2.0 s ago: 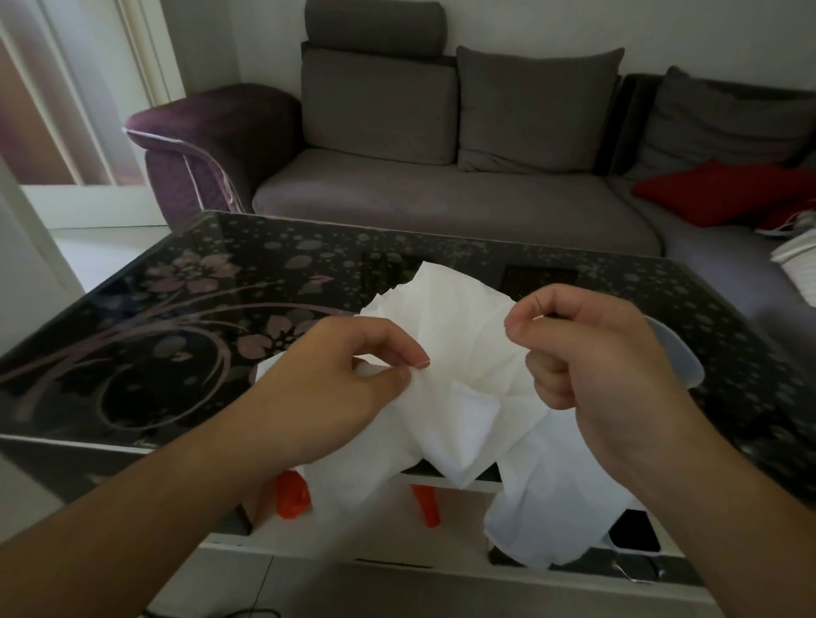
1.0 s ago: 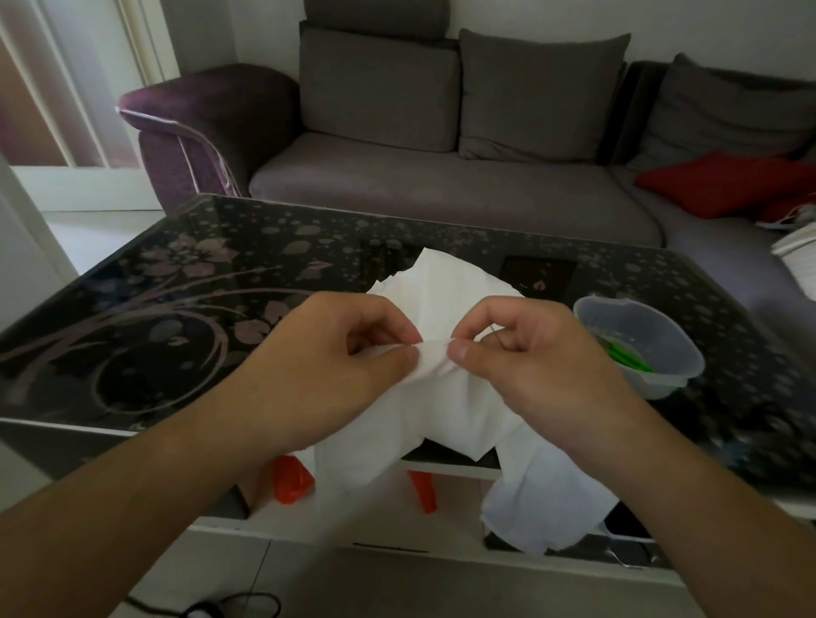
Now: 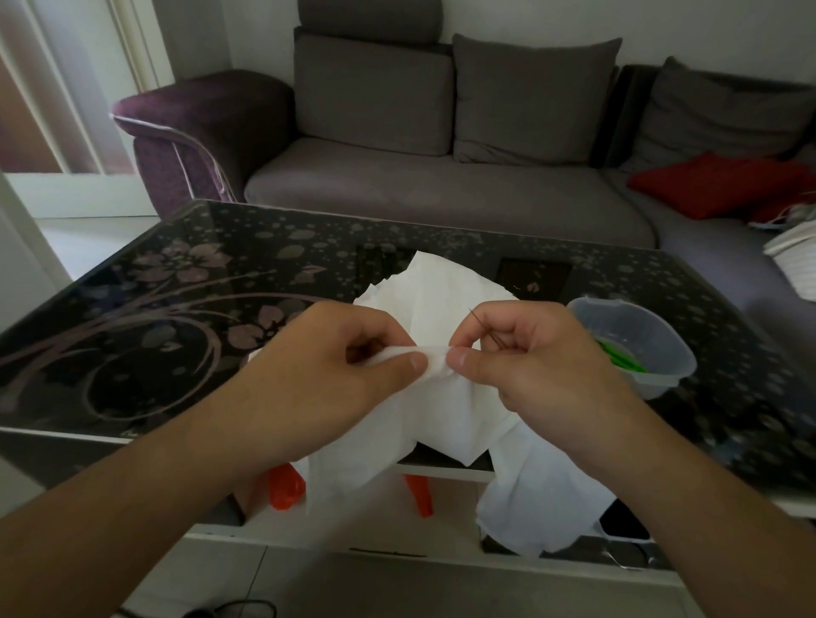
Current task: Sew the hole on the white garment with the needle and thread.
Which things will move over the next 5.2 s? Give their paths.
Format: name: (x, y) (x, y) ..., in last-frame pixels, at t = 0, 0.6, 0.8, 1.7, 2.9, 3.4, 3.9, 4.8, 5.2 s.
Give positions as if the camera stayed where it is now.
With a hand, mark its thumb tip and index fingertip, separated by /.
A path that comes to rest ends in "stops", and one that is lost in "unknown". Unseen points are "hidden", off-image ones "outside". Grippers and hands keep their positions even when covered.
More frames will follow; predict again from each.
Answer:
sewing needle with white thread: (482, 326) (450, 335) (435, 346) (478, 341) (489, 342) stops
left hand: (430, 354)/(433, 366) (410, 341)/(429, 358) (407, 341)/(429, 356) (422, 352)/(445, 357) stops

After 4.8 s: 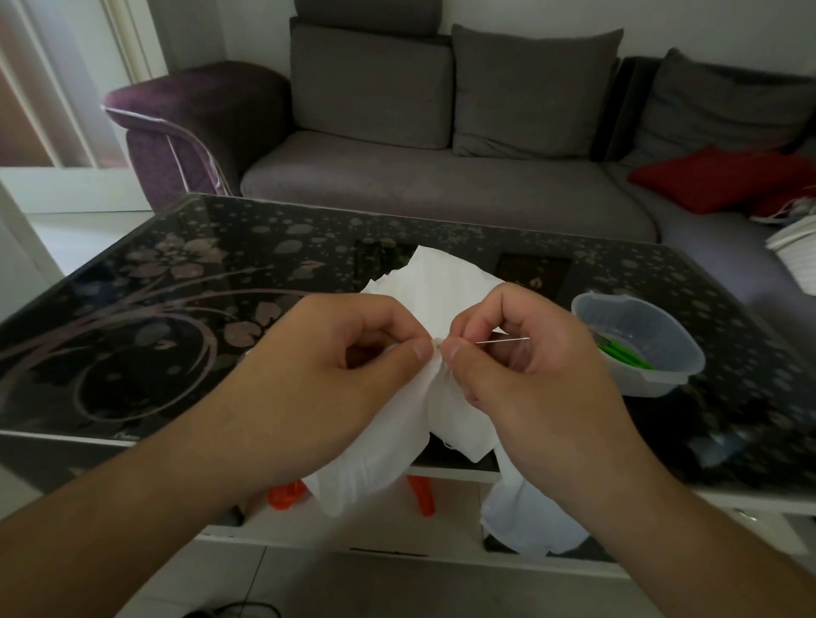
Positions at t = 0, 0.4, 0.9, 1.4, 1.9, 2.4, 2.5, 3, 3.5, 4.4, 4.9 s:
sewing needle with white thread: (495, 340) (496, 340) (498, 339) (490, 343) (459, 344) (472, 343) (475, 342) (489, 341) (477, 337) (458, 329) (453, 335)
left hand: (428, 345)/(445, 358) (431, 345)/(449, 358) (429, 344)/(442, 359) (431, 340)/(445, 360) (432, 343)/(446, 366) (440, 339)/(451, 368) (441, 337)/(452, 368) (445, 346)/(456, 375) (442, 338)/(456, 364) (441, 329)/(461, 352) (436, 333)/(455, 355)
right hand: (442, 343)/(455, 353) (445, 336)/(460, 349) (456, 348)/(473, 353) (455, 353)/(466, 352) (456, 358)/(466, 354) (455, 355)/(469, 357) (454, 354)/(469, 356) (453, 355)/(466, 367) (448, 348)/(456, 373) (458, 342)/(449, 360) (462, 350)/(457, 362)

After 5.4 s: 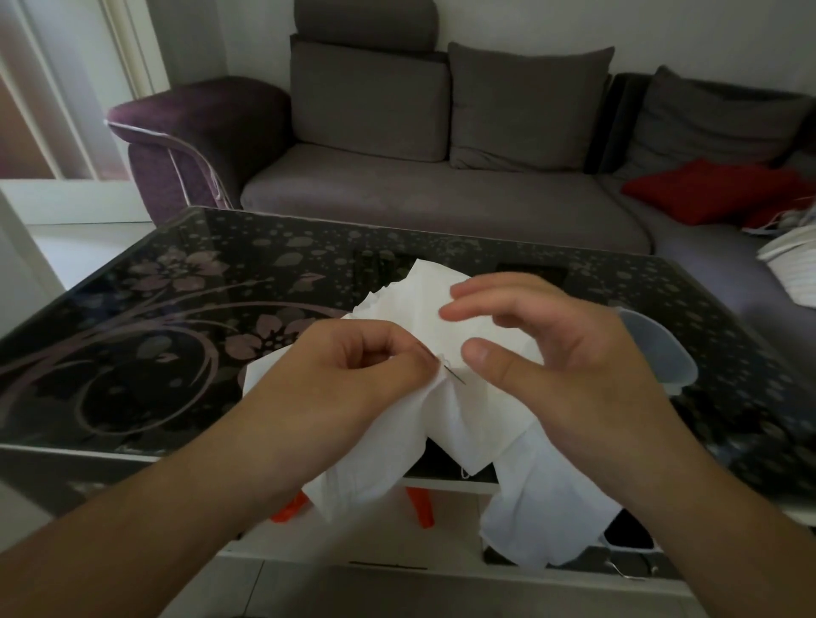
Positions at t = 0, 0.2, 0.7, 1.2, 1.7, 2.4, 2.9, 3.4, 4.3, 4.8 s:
sewing needle with white thread: (453, 372) (456, 367) (463, 356) (551, 284) (518, 370) (554, 323) (554, 320) (613, 291) hidden hidden
left hand: (436, 351)/(455, 371) (445, 359)/(459, 383) (449, 365)/(462, 385) (429, 363)/(439, 384) (401, 345)/(410, 370) (383, 331)/(394, 351) (376, 325)/(387, 343) (379, 332)/(392, 349) (428, 359)/(450, 373) (424, 369)/(438, 381)
right hand: (463, 349)/(447, 318) (438, 374)/(431, 355) (480, 333)/(475, 326) (543, 282)/(529, 288) (485, 370)/(498, 375) (544, 322)/(550, 329) (552, 320)/(555, 322) (603, 307)/(577, 297) (431, 354)/(416, 343) (441, 351)/(433, 365)

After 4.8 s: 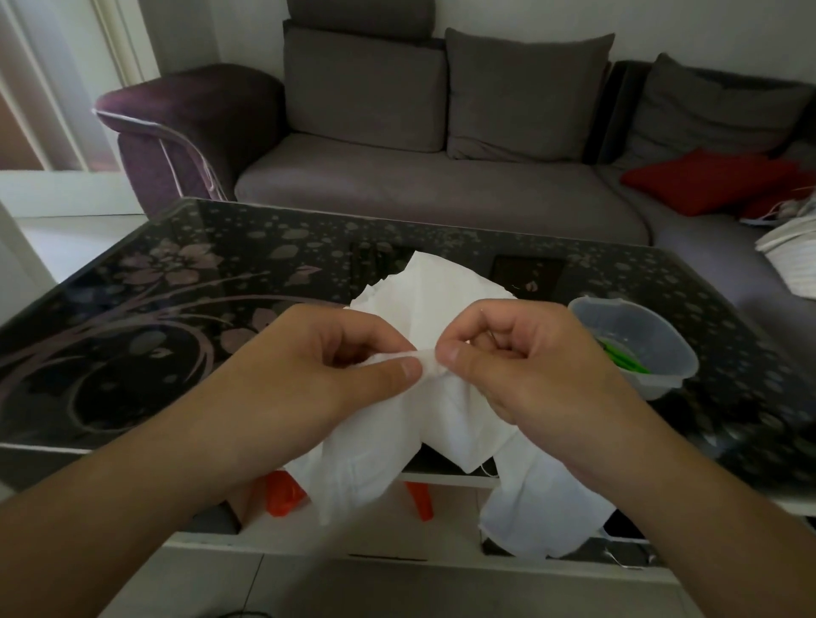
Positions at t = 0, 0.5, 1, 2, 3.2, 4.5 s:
sewing needle with white thread: hidden (460, 337) (443, 369) (444, 375) (448, 372) (434, 373)
right hand: (441, 345)/(433, 359) (461, 345)/(434, 324) (449, 370)/(458, 387) (457, 379)/(417, 354) (461, 370)/(419, 369) (436, 363)/(447, 386)

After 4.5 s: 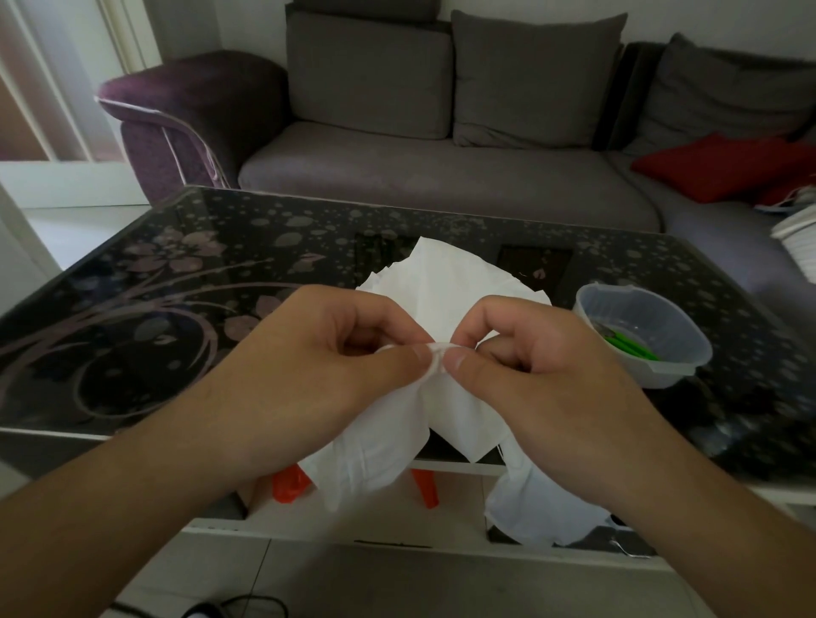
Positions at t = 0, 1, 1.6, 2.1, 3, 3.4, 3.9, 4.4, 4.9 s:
sewing needle with white thread: (442, 357) hidden hidden (457, 335) (443, 350) (447, 356) (451, 359) (448, 357) (496, 370)
right hand: (444, 346)/(456, 370) (442, 344)/(456, 365) (446, 341)/(446, 359) (464, 340)/(444, 330) (448, 342)/(463, 352) (450, 348)/(444, 363) (455, 351)/(452, 369) (454, 346)/(454, 369) (442, 349)/(451, 372)

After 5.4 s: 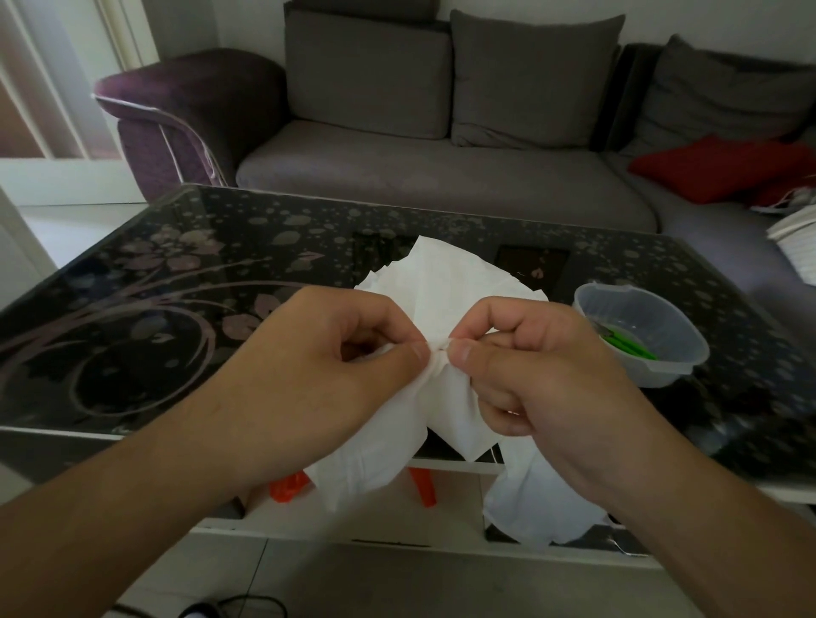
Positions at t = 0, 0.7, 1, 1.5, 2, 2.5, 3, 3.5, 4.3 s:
sewing needle with white thread: (445, 349) (445, 353) (441, 356) (458, 360) (476, 365) (494, 370) (471, 361) (450, 353) (454, 355)
right hand: (456, 351)/(455, 368) (453, 365)/(458, 377) (450, 362)/(455, 378) (448, 348)/(452, 371) (444, 348)/(450, 369) (437, 341)/(440, 359) (446, 349)/(440, 368) (459, 359)/(446, 369) (457, 363)/(447, 370)

